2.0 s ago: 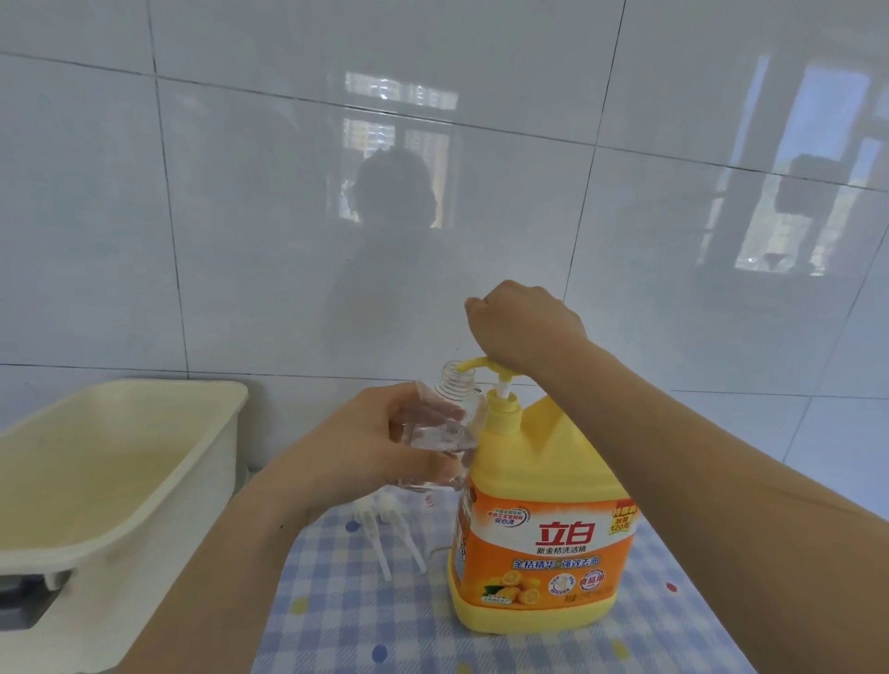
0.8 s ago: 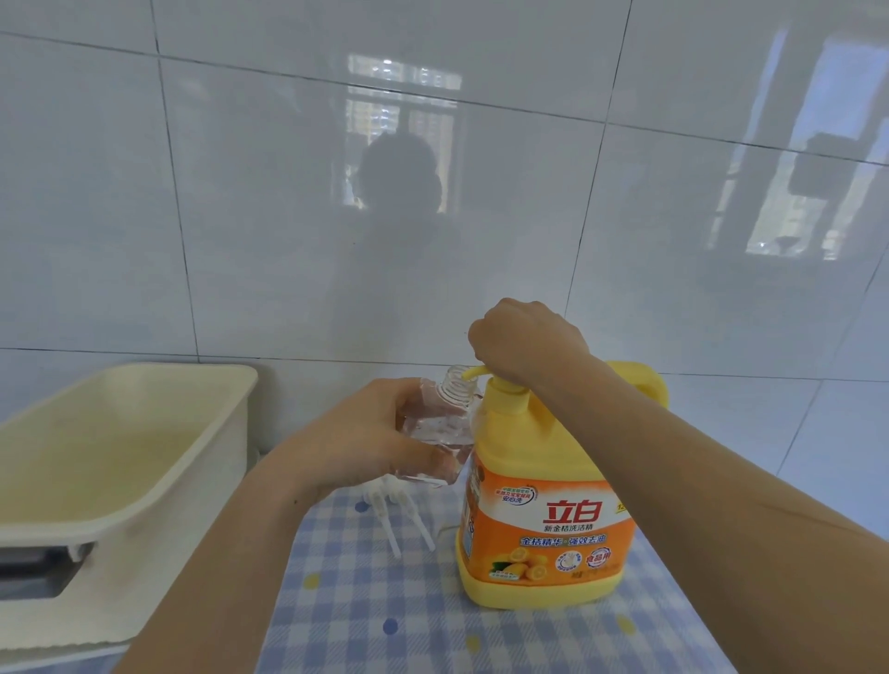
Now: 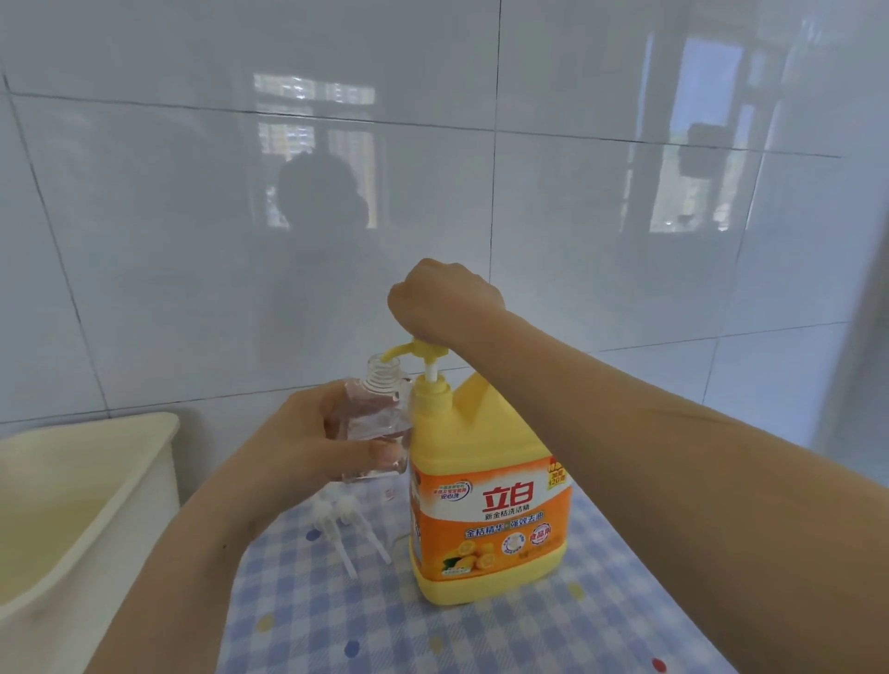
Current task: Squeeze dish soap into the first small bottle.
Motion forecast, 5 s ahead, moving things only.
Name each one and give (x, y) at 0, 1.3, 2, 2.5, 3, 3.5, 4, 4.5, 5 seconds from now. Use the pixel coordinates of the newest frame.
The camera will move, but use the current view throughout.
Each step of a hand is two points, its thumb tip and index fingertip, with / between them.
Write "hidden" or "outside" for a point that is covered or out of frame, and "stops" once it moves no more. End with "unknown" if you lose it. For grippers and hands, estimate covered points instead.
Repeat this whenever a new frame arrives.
small clear square bottle: (375, 424) (372, 439) (378, 424) (375, 431) (373, 442) (374, 443) (377, 436) (370, 446) (371, 449)
left hand: (406, 452)/(407, 402) (403, 479)/(411, 435) (407, 454)/(410, 402) (407, 458)/(410, 408) (398, 472)/(408, 430) (398, 473)/(418, 424) (406, 462)/(419, 408) (396, 478)/(405, 431) (399, 481)/(405, 427)
right hand: (417, 298)/(417, 310) (418, 343)/(413, 360) (409, 295)/(413, 313) (417, 330)/(415, 342) (413, 341)/(415, 350) (414, 338)/(412, 344) (413, 300)/(392, 293) (416, 337)/(391, 342) (414, 339)/(391, 343)

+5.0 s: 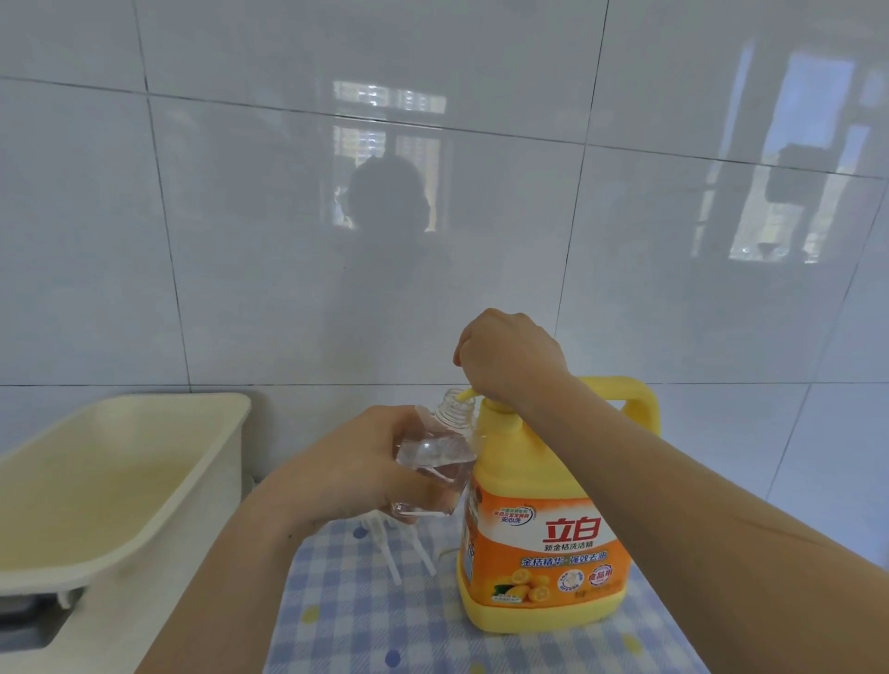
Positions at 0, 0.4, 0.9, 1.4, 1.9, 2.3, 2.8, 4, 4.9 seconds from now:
small clear square bottle: (435, 459) (436, 456) (436, 442) (437, 446) (434, 455) (434, 455) (441, 442) (437, 456) (443, 443)
left hand: (461, 497)/(470, 440) (472, 489)/(469, 436) (472, 460)/(470, 413) (470, 474)/(463, 439) (466, 483)/(466, 443) (462, 481)/(464, 442) (472, 464)/(478, 426) (466, 483)/(475, 441) (476, 462)/(487, 419)
right hand: (485, 351)/(459, 353) (485, 347)/(459, 351) (491, 303)/(463, 306) (482, 344)/(457, 350) (477, 354)/(460, 360) (477, 355)/(459, 361) (492, 311)/(465, 312) (479, 352)/(457, 356) (484, 298)/(462, 305)

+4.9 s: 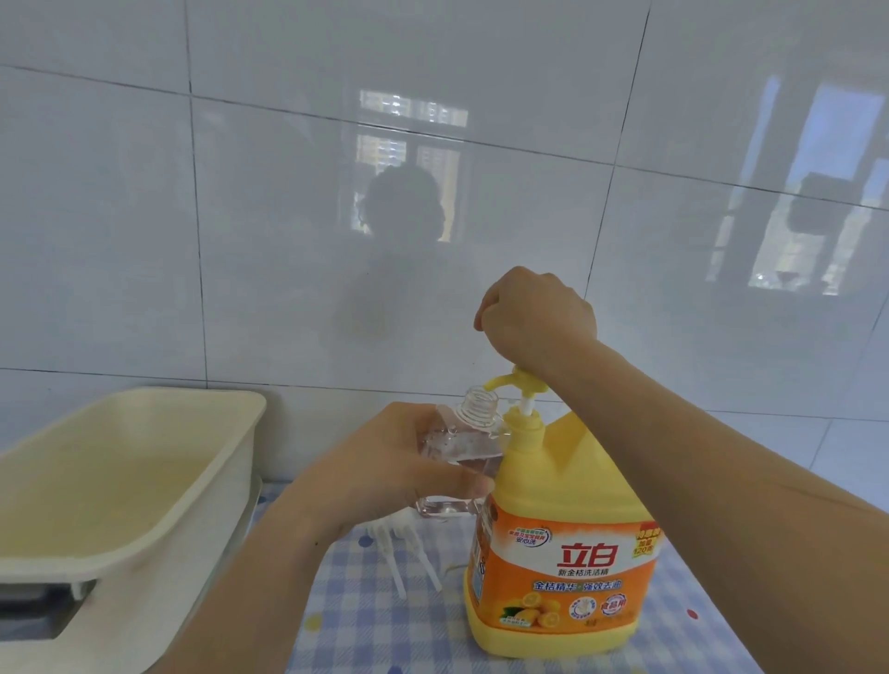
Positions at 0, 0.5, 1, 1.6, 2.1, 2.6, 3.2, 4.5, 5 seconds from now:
left hand: (494, 479)/(506, 435) (485, 488)/(487, 463) (483, 492)/(479, 457) (490, 481)/(485, 445) (491, 465)/(486, 434) (489, 466)/(484, 445) stops
right hand: (507, 313)/(484, 318) (500, 360)/(480, 358) (499, 364)/(480, 363) (489, 386)/(490, 383) (504, 278)/(485, 305) (509, 348)/(486, 354) (504, 361)/(480, 368) stops

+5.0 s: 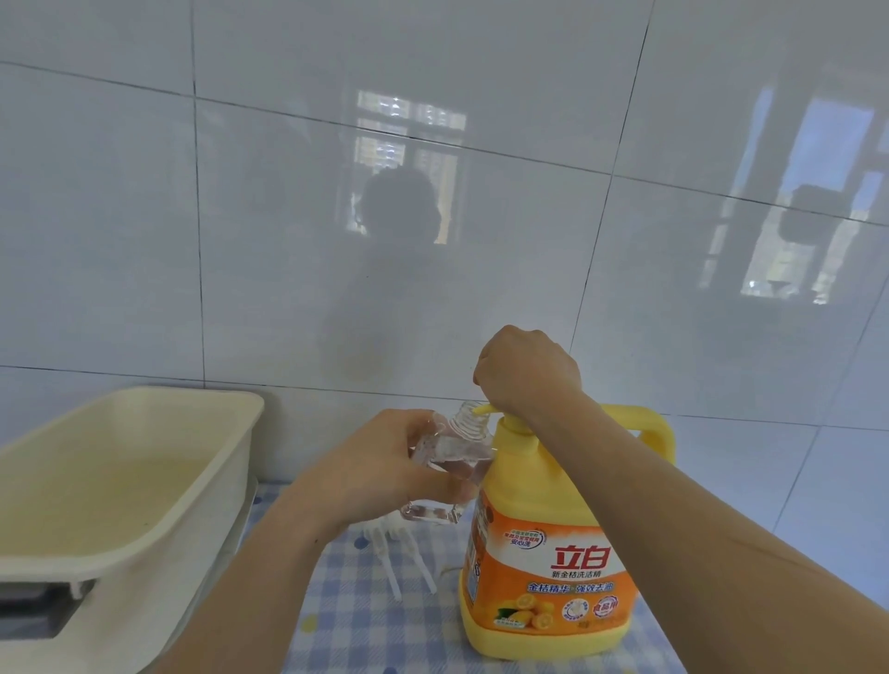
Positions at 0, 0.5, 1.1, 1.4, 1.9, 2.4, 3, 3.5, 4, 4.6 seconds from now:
small clear square bottle: (449, 466) (456, 460) (454, 454) (449, 464) (451, 468) (461, 451) (452, 466) (452, 472) (456, 464) (460, 447)
left hand: (477, 487)/(477, 450) (492, 475)/(494, 439) (486, 470)/(488, 437) (480, 478)/(477, 449) (480, 488)/(486, 449) (492, 469)/(485, 442) (483, 483)/(488, 448) (483, 494)/(491, 453) (483, 485)/(493, 444) (496, 458)/(495, 427)
right hand: (496, 367)/(480, 371) (509, 334)/(488, 339) (496, 353)/(481, 355) (495, 369)/(481, 375) (495, 366)/(483, 373) (502, 336)/(484, 340) (505, 371)/(496, 379) (504, 370)/(497, 378) (493, 366)/(486, 374) (509, 329)/(482, 333)

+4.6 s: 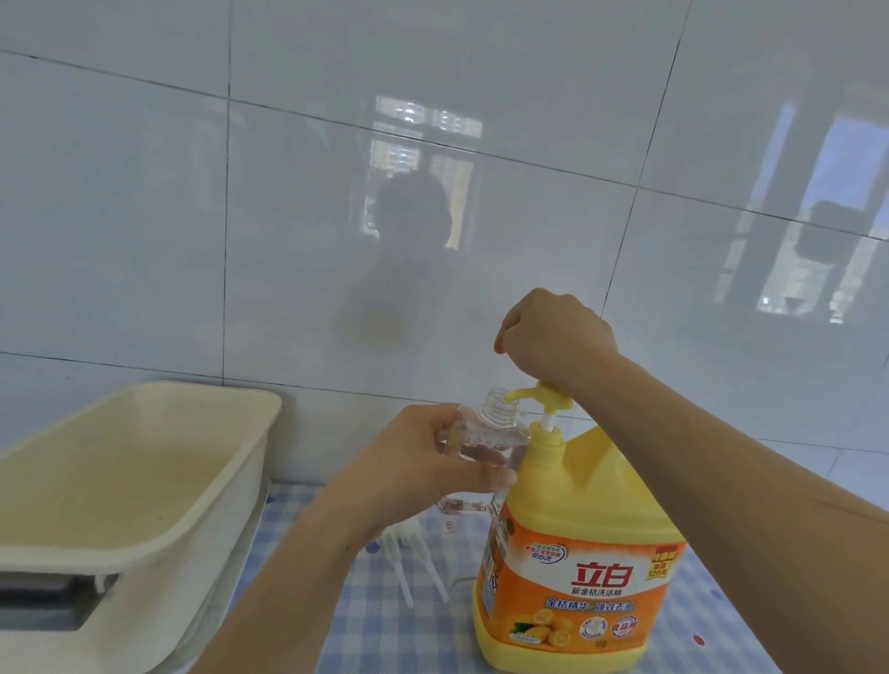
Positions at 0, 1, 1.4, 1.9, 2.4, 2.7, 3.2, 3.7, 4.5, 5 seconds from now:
small clear square bottle: (482, 456) (472, 478) (474, 482) (479, 475) (486, 463) (476, 476) (476, 480) (482, 469) stops
left hand: (519, 469)/(517, 437) (501, 499)/(511, 456) (507, 508)/(512, 467) (517, 498)/(522, 455) (526, 473)/(525, 441) (512, 497)/(510, 461) (509, 504)/(514, 464) (517, 487)/(519, 446) (515, 485)/(517, 450) (515, 489)/(515, 455)
right hand: (532, 338)/(504, 341) (514, 378)/(506, 380) (510, 379)/(500, 382) (524, 357)/(502, 361) (526, 355)/(503, 362) (515, 376)/(501, 380) (519, 381)/(519, 390) (529, 341)/(504, 345) (517, 371)/(494, 375) (507, 373)/(495, 379)

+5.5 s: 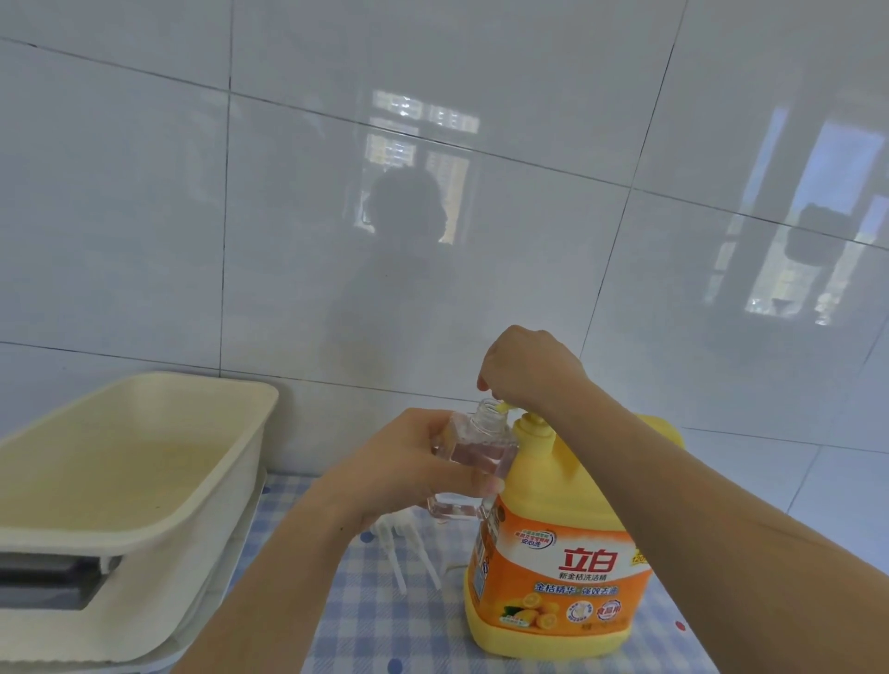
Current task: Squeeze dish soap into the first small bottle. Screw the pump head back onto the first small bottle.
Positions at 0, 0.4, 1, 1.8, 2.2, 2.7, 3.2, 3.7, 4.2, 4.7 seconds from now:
small clear square bottle: (472, 463) (466, 455) (378, 505) (285, 669) (315, 615) (318, 596) stops
small white pump head with tube: (389, 543) (389, 543) (389, 543) (389, 543) (389, 543) (389, 543) (368, 518) (382, 497) (376, 446) (344, 504)
left hand: (504, 481)/(506, 446) (502, 464)/(499, 431) (405, 511)/(397, 463) (323, 667)/(297, 622) (348, 613)/(321, 582) (341, 595)/(314, 532) (338, 604)/(331, 557) (339, 600)/(334, 557) stops
right hand: (503, 373)/(483, 384) (526, 345)/(492, 348) (479, 378)/(429, 364) (410, 630)/(368, 606) (425, 634)/(391, 598) (410, 562)/(391, 513) (374, 544)/(372, 506) (371, 499)/(386, 466) (377, 445)/(396, 413) (334, 511)/(344, 483)

